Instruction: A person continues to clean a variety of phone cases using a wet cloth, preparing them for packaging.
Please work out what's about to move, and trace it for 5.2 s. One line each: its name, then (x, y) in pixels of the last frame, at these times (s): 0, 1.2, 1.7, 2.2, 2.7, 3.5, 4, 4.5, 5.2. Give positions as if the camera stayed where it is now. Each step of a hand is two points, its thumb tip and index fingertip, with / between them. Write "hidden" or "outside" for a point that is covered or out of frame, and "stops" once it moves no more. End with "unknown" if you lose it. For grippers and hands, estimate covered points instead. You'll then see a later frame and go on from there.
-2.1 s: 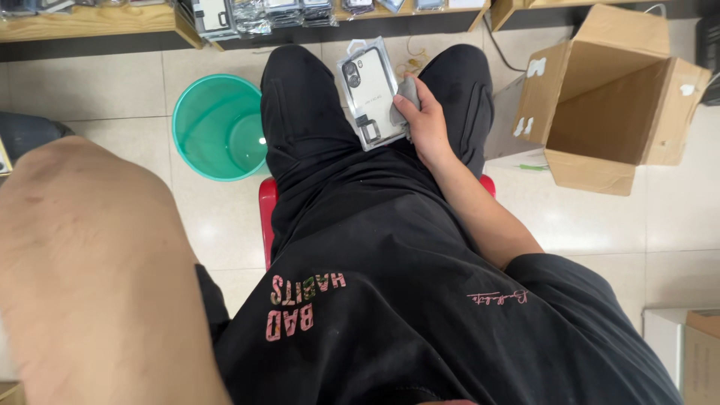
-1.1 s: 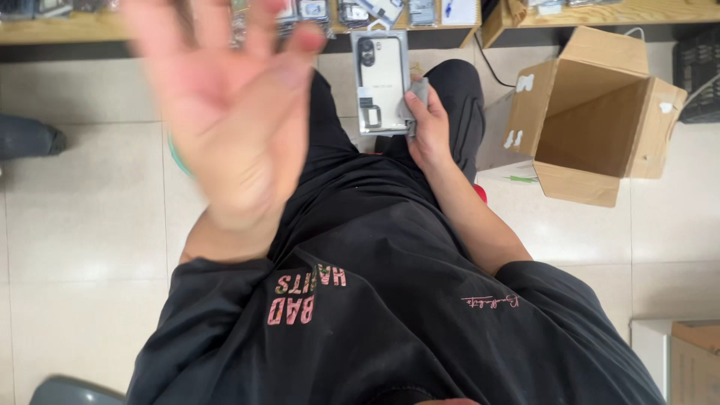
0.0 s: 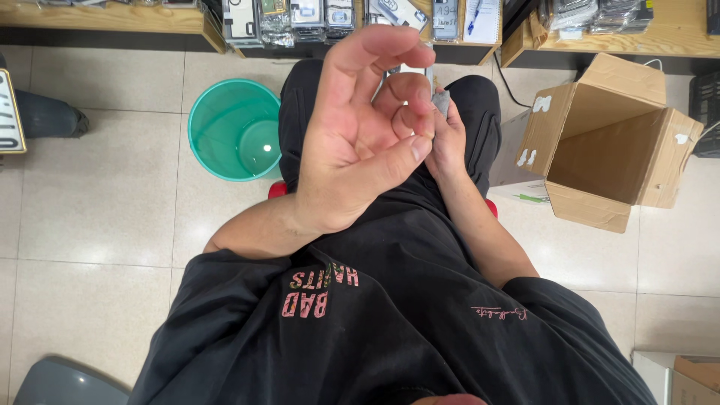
packaged phone case with black trim: (409, 85) (407, 62) (407, 74) (407, 79) (405, 83) (404, 88) (415, 68) (399, 72) (411, 71)
left hand: (429, 146)/(405, 48) (433, 202)/(413, 140) (435, 220)/(405, 201) (440, 225)/(396, 214) (445, 198)/(447, 163) (486, 247)/(488, 222) (404, 175)/(403, 181) (341, 67)/(348, 76) (343, 66)/(370, 76)
right hand: (433, 108)/(437, 96) (429, 112)/(436, 112) (436, 103)/(436, 108) (432, 106)/(437, 91) (436, 120)/(443, 103) (432, 106)/(437, 91) (446, 95)/(457, 73) (438, 100)/(450, 68) (450, 98)/(463, 65)

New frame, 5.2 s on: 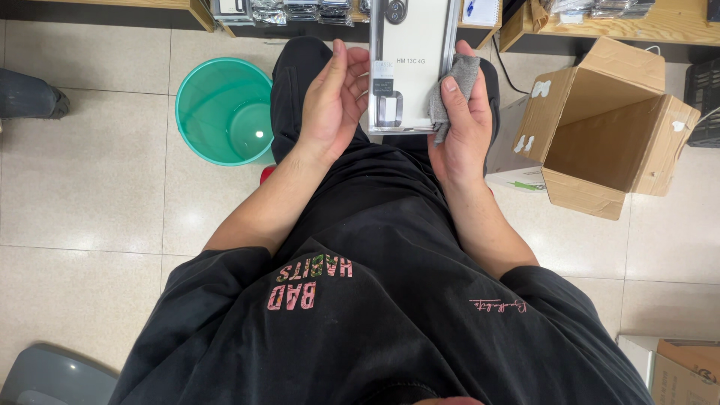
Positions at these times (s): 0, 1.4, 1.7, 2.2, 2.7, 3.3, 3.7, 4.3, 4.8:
packaged phone case with black trim: (411, 58) (388, 68) (402, 75) (390, 76) (390, 92) (384, 87) (378, 73) (368, 49) (396, 99)
gray cleaning cloth: (456, 90) (425, 91) (360, 116) (392, 75) (376, 54) (356, 29) (382, 57) (411, 88) (438, 37)
left hand: (340, 51)/(368, 63) (343, 48)/(400, 44) (351, 64)/(426, 72) (354, 71)/(408, 69) (347, 73)/(407, 84) (350, 62)/(400, 65) (342, 59)/(401, 51) (330, 42)/(355, 37) (399, 80)/(393, 63)
right hand: (451, 87)/(465, 53) (416, 104)/(443, 58) (350, 165)/(344, 117) (361, 132)/(361, 80) (356, 98)/(351, 48) (357, 58)/(362, 45) (401, 38)/outside (398, 95)/(400, 79) (424, 47)/(431, 16)

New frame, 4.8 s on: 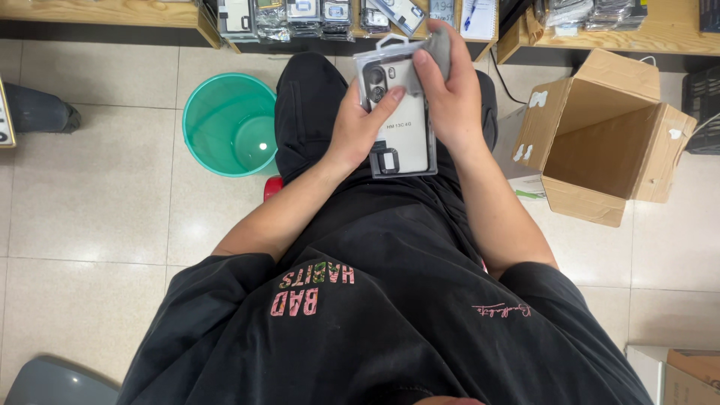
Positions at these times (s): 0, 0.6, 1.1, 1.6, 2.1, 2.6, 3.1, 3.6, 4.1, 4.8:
packaged phone case with black trim: (396, 110) (382, 79) (339, 50) (337, 63) (364, 89) (376, 104) (358, 86) (375, 94) (394, 119) (380, 131)
gray cleaning cloth: (435, 52) (417, 55) (393, 87) (385, 88) (349, 38) (374, 47) (391, 47) (407, 46) (422, 46) (415, 58)
left hand: (399, 92)/(393, 76) (383, 58)/(374, 40) (329, 18)/(324, 15) (324, 28)/(319, 21) (353, 67)/(359, 56) (377, 79)/(388, 71) (322, 56)/(376, 41) (332, 65)/(374, 41) (374, 79)/(405, 68) (404, 109)/(392, 109)
right hand: (422, 61)/(429, 32) (408, 59)/(425, 23) (383, 85)/(388, 51) (376, 99)/(392, 51) (356, 99)/(362, 40) (371, 64)/(391, 8) (347, 110)/(354, 55) (338, 97)/(331, 49) (443, 26)/(434, 21) (401, 60)/(413, 63)

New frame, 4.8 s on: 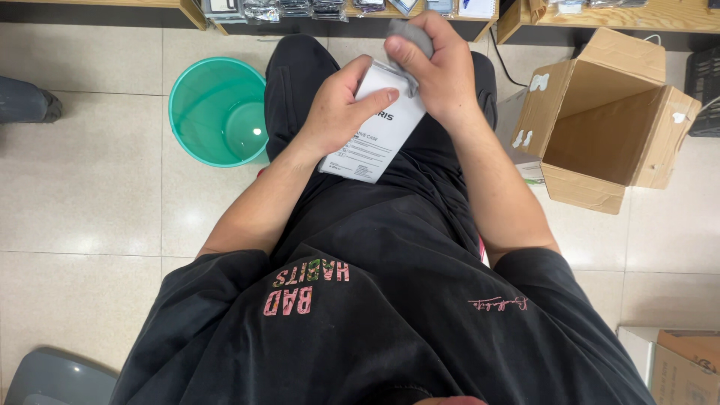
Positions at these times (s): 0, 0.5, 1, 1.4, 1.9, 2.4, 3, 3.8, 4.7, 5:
packaged phone case with black trim: (371, 121) (371, 111) (357, 61) (343, 33) (337, 25) (354, 58) (343, 52) (360, 86) (347, 55) (354, 45)
gray cleaning cloth: (408, 43) (413, 43) (386, 41) (400, 41) (345, 63) (323, 107) (314, 100) hidden (428, 18) (383, 98)
left hand: (397, 98)/(384, 99) (379, 76)/(373, 62) (335, 22)/(325, 10) outside (282, 16)/outside (313, 27)/(381, 20) (283, 25)/(364, 18) (323, 58)/(359, 38) (316, 53)/(330, 40) (335, 43)/(347, 43)
right hand: (393, 46)/(406, 48) (398, 46)/(407, 54) (390, 36)/(394, 4) (387, 47)/(407, 9) (345, 90)/(341, 26) (329, 147)/(313, 85) (320, 133)/(305, 84) (332, 93)/(320, 42) (448, 9)/outside (370, 119)/(397, 71)

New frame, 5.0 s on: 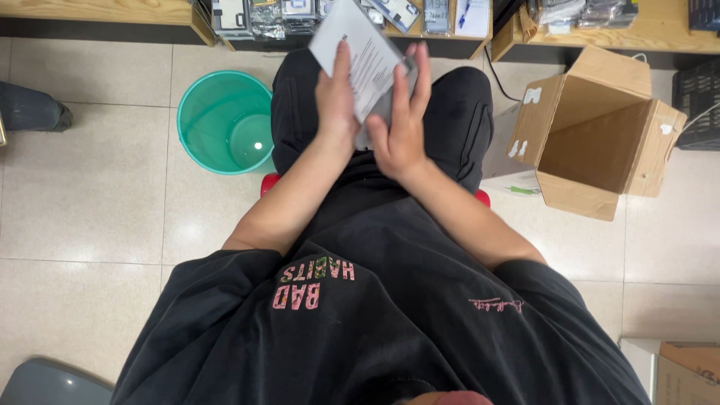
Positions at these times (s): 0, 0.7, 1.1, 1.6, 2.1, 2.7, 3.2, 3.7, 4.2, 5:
packaged phone case with black trim: (360, 58) (362, 67) (382, 54) (381, 85) (386, 83) (383, 77) (366, 69) (370, 67) (385, 96) (330, 15)
gray cleaning cloth: (388, 104) (382, 96) (361, 122) (386, 44) (389, 28) (388, 33) (358, 68) (332, 100) (411, 26) (384, 58)
left hand: (344, 56)/(353, 58) (364, 69)/(355, 57) (347, 59)/(381, 41) (352, 81)/(370, 35) (373, 76)/(385, 41) (365, 77)/(384, 45) (340, 63)/(376, 46) (322, 65)/(365, 39) (378, 93)/(383, 65) outside
right hand: (376, 123)/(402, 78) (372, 107)/(377, 56) (363, 126)/(361, 67) (388, 34)/outside (384, 23)/outside (394, 7)/outside (355, 84)/(361, 27) (325, 120)/(320, 56) (425, 2)/(416, 18) (379, 50)/(378, 45)

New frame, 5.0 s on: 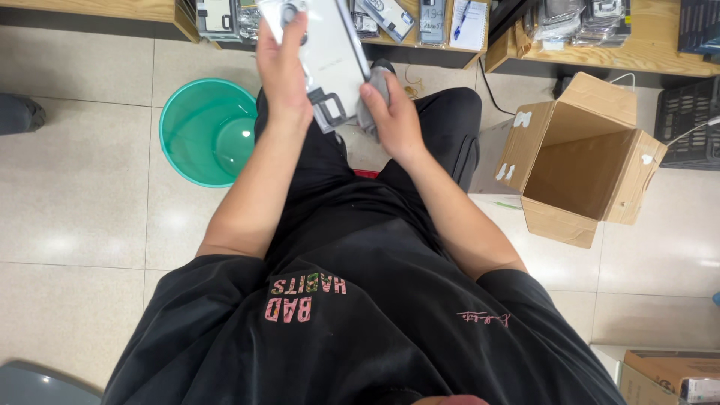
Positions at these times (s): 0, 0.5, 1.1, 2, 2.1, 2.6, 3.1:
packaged phone case with black trim: (321, 54) (411, 20) (439, 19) (440, 3) (440, 5) stops
gray cleaning cloth: (376, 94) (451, 72) (447, 60) (441, 50) (443, 54) (420, 74) (406, 31)
left hand: (308, 25)/(300, 12) (375, 26)/(362, 31) (389, 126)/(386, 121) stops
right hand: (371, 89)/(370, 80) (447, 48)/(445, 51) (451, 36)/(454, 46) (440, 33)/(442, 44) (440, 36)/(442, 46) (411, 55)/(413, 72) (394, 12)/(397, 18)

